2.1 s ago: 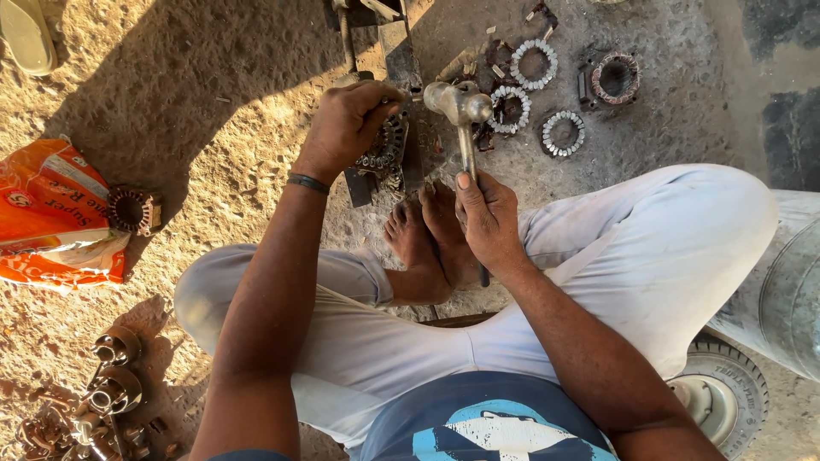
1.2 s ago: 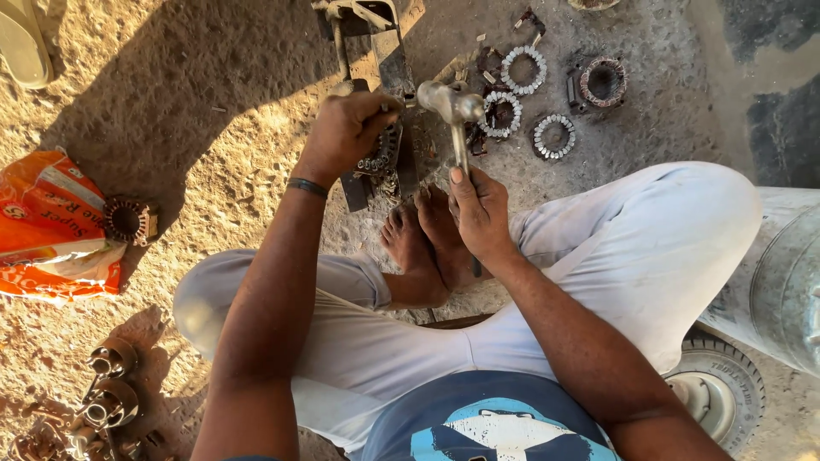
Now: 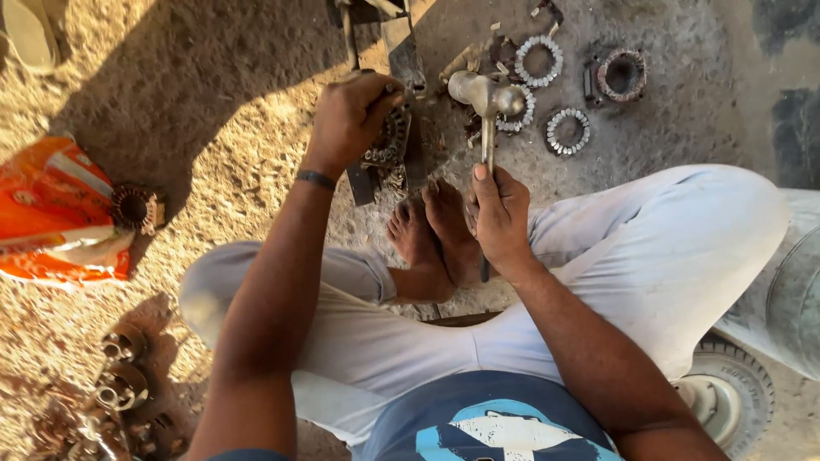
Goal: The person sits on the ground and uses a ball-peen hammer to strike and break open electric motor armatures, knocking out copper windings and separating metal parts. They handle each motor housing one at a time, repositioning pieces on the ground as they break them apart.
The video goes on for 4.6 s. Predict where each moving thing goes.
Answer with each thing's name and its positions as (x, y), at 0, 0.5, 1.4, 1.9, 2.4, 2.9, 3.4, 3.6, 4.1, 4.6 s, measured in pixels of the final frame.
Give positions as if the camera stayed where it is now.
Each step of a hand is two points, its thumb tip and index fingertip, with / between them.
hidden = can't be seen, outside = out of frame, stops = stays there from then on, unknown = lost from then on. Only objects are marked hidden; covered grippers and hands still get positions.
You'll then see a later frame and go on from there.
ball-peen hammer: (488, 124) (479, 124) (471, 120) (470, 121) (448, 145) (466, 128) (461, 134) (432, 140) (463, 128) (463, 131)
small metal punch: (391, 88) (411, 96) (412, 101) (412, 95) (406, 117) (399, 100) (403, 110) (398, 103) (386, 84) (411, 110)
left hand: (398, 91)/(397, 88) (410, 101)/(405, 104) (413, 107)/(406, 110) (419, 105)/(417, 101) (408, 117)/(409, 113) (408, 105)/(414, 99) (406, 117)/(411, 110) (406, 114)/(408, 112) (400, 93)/(406, 91) (415, 117)/(411, 114)
right hand: (483, 172)/(477, 202) (473, 172)/(471, 199) (470, 167)/(467, 194) (471, 168)/(468, 197) (450, 184)/(449, 202) (466, 173)/(464, 200) (461, 182)/(458, 203) (444, 184)/(447, 204) (463, 173)/(462, 199) (463, 177)/(463, 202)

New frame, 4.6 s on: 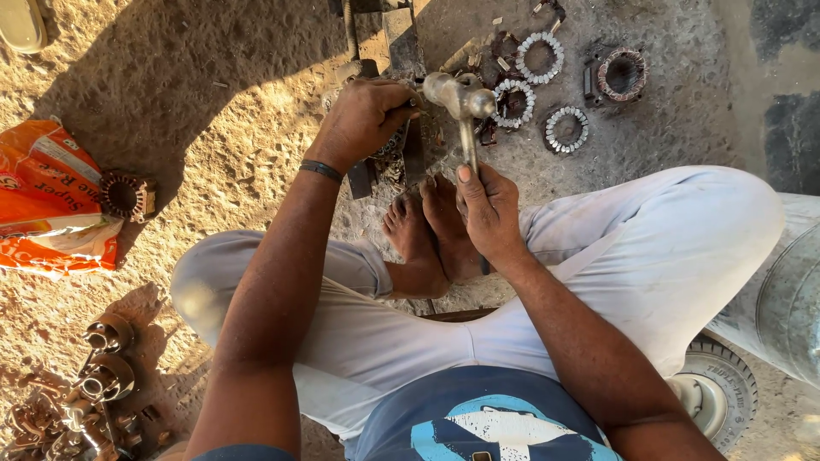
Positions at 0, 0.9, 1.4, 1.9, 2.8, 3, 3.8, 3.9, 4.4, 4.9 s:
ball-peen hammer: (465, 125) (470, 122) (438, 139) (444, 134) (468, 136) (453, 150) (436, 146) (440, 141) (464, 130) (454, 129)
right hand: (464, 172)/(462, 197) (469, 168)/(467, 196) (443, 184)/(444, 202) (449, 176)/(449, 196) (466, 181)/(461, 202) (455, 192)/(451, 208) (445, 187)/(446, 201) (447, 184)/(449, 204) (464, 175)/(463, 202) (459, 175)/(461, 201)

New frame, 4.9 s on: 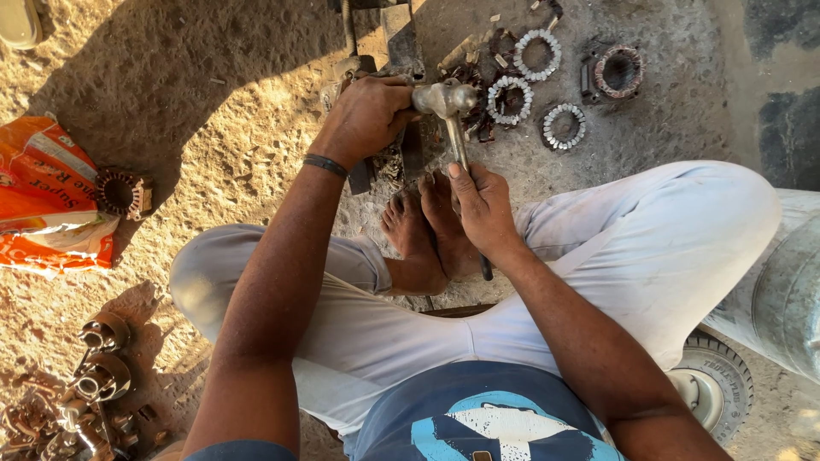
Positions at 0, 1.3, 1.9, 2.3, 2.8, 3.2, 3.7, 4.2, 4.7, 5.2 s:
ball-peen hammer: (452, 124) (494, 111) (460, 134) (444, 140) (468, 125) (453, 137) (468, 126) (488, 137) (485, 116) (490, 116)
small metal punch: hidden (411, 80) (411, 109) (412, 109) (413, 109) (414, 108) (414, 107) (414, 111) (415, 115) (407, 95)
left hand: (418, 114)/(413, 110) (413, 89)/(410, 87) (415, 118)/(407, 113) (414, 115)/(407, 111) (414, 118)/(402, 117) (418, 122)/(408, 122) (416, 117)/(411, 112) (417, 121)/(412, 115) (411, 121)/(406, 126) (413, 106)/(415, 103)
right hand: (458, 171)/(459, 197) (489, 157)/(480, 188) (461, 179)/(458, 205) (446, 182)/(446, 202) (467, 172)/(463, 197) (455, 179)/(457, 206) (467, 173)/(464, 202) (471, 183)/(468, 206) (479, 164)/(472, 195) (484, 159)/(476, 192)

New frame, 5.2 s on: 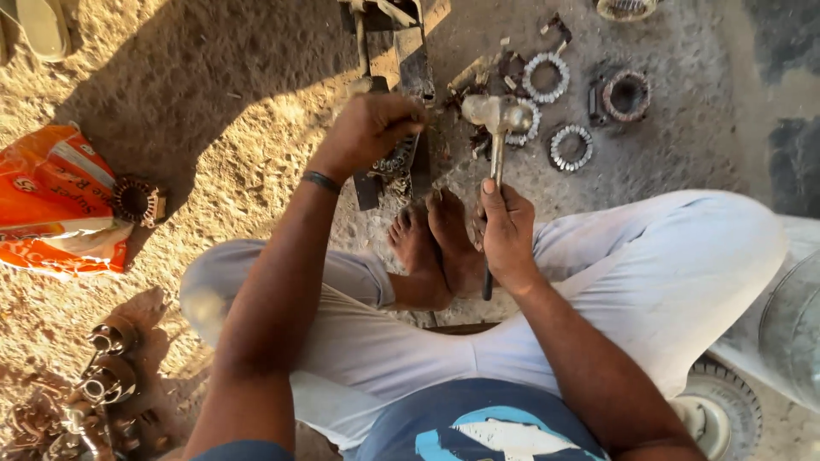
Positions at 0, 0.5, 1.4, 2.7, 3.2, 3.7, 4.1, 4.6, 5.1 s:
ball-peen hammer: (497, 141) (490, 142) (469, 152) (457, 161) (449, 165) (478, 151) (487, 145) (458, 160) (438, 167)
small metal punch: (416, 118) (413, 134) (408, 133) (414, 140) (424, 142) (433, 144) (394, 122) (410, 134) (416, 141)
left hand: (422, 128)/(424, 126) (419, 141)/(422, 136) (414, 144)/(422, 136) (419, 150)/(423, 142) (422, 152)/(420, 145) (434, 142)/(438, 139) (403, 134)/(409, 128) (415, 143)/(420, 135) (416, 151)/(417, 145)
right hand: (490, 183)/(482, 214) (483, 186)/(477, 215) (468, 198)/(468, 224) (458, 203)/(459, 217) (455, 207)/(453, 225) (476, 195)/(471, 224) (479, 192)/(473, 220) (461, 204)/(458, 212) (448, 209)/(455, 229)

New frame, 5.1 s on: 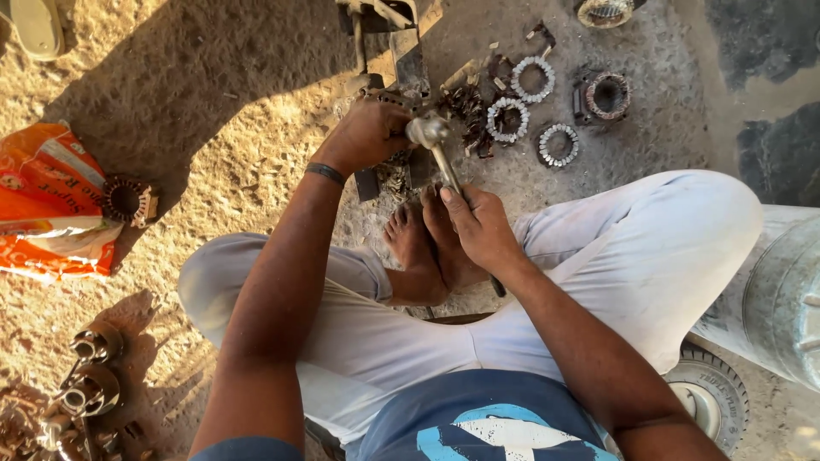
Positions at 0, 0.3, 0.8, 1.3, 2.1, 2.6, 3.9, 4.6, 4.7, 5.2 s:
ball-peen hammer: (438, 154) (473, 135) (472, 139) (465, 150) (481, 137) (482, 136) (452, 154) (484, 133) (484, 134) (476, 141)
small metal punch: (415, 133) (419, 137) (419, 125) (420, 135) (417, 120) (403, 126) (411, 138) (406, 113) (412, 122) (421, 137)
left hand: (414, 144)/(414, 138) (422, 134)/(422, 134) (419, 135)/(417, 124) (417, 145)/(414, 137) (423, 129)/(426, 128) (413, 138)/(418, 131) (413, 149)/(418, 146) (412, 129)/(408, 128) (414, 135)/(405, 133) (420, 148)/(414, 143)
right hand: (449, 194)/(454, 215) (473, 179)/(472, 207) (473, 181)/(471, 211) (465, 194)/(463, 219) (479, 177)/(472, 209) (480, 177)/(473, 210) (458, 196)/(458, 216) (482, 178)/(480, 206) (483, 179)/(480, 205) (472, 186)/(471, 209)

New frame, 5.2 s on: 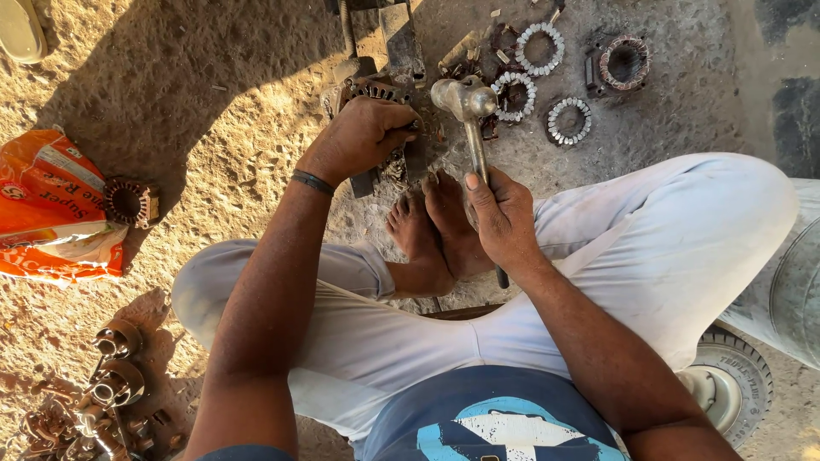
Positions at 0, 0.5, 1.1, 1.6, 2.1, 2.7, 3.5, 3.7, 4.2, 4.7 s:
ball-peen hammer: (473, 128) (448, 149) (468, 147) (482, 145) (471, 149) (434, 148) (475, 135) (477, 134) (476, 132) (486, 129)
small metal punch: (415, 124) (414, 128) (416, 128) (401, 126) (396, 121) (387, 132) (412, 152) (372, 69) hidden hidden
slotted ring-shaped motor stator: (375, 120) (375, 120) (375, 120) (375, 120) (375, 120) (375, 120) (375, 120) (375, 120) (376, 121) (367, 153)
left hand: (415, 136)/(408, 131) (414, 140)/(408, 133) (414, 140)/(415, 136) (407, 136)/(410, 132) (404, 133)/(406, 130) (404, 141)/(404, 137) (411, 151)/(414, 155) (387, 91)/(391, 92) (350, 115)/(342, 109) (358, 121)/(368, 117)
right hand: (471, 178)/(471, 202) (453, 191)/(456, 214) (462, 197)/(464, 220) (470, 189)/(468, 206) (462, 192)/(461, 209) (447, 185)/(453, 203) (472, 171)/(471, 199) (476, 171)/(472, 198) (473, 167)/(471, 198) (480, 166)/(475, 193)

